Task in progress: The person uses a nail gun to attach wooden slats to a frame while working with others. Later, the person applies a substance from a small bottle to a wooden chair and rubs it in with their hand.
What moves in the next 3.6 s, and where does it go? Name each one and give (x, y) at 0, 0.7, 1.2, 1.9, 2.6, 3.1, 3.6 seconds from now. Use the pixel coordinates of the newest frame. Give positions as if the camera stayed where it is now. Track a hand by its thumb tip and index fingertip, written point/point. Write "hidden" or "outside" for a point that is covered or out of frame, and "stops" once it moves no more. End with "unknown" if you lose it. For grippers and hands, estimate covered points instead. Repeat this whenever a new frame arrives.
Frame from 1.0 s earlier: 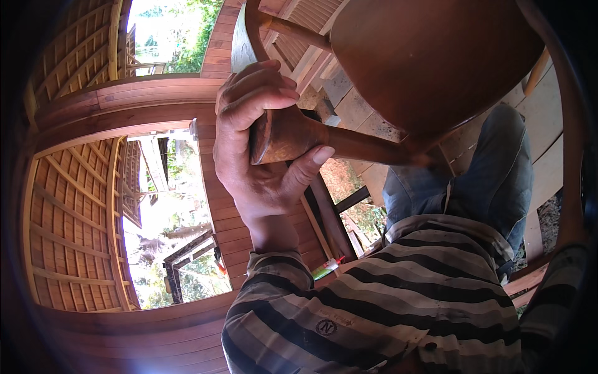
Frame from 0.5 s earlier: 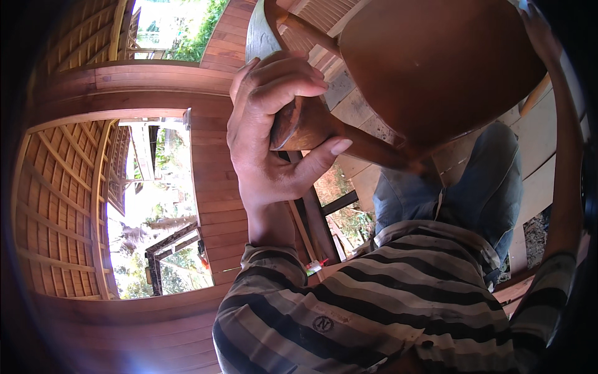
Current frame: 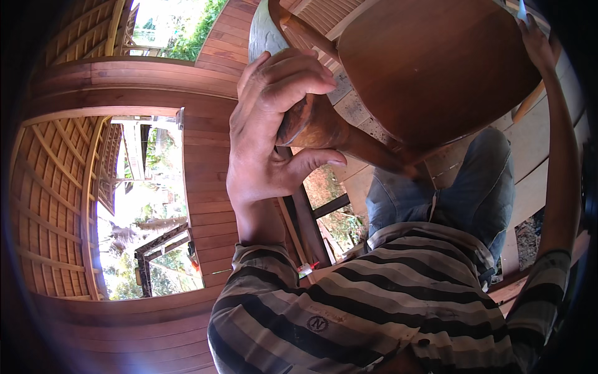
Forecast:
small white glue bottle: (522, 13) (520, 15) (518, 16) (524, 17) (515, 17) (509, 13) (507, 13)
left hand: (354, 163)/(327, 82) (361, 158)/(335, 81) (359, 167)/(338, 83) (369, 131)/(298, 61) unknown
right hand: (522, 26)/(524, 15) (516, 17)/(522, 14) (511, 18)/(518, 18) (518, 22)/(529, 25) (511, 24)/(520, 26) stops

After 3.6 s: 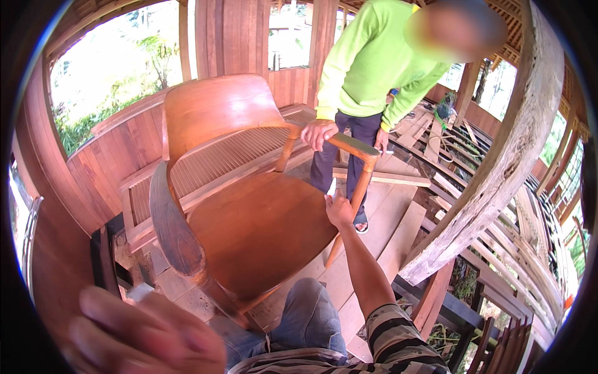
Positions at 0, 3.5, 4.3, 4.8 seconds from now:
right hand: (330, 198)/(339, 196) (352, 193)/(364, 195) (329, 198)/(339, 199) (328, 199)/(337, 196)

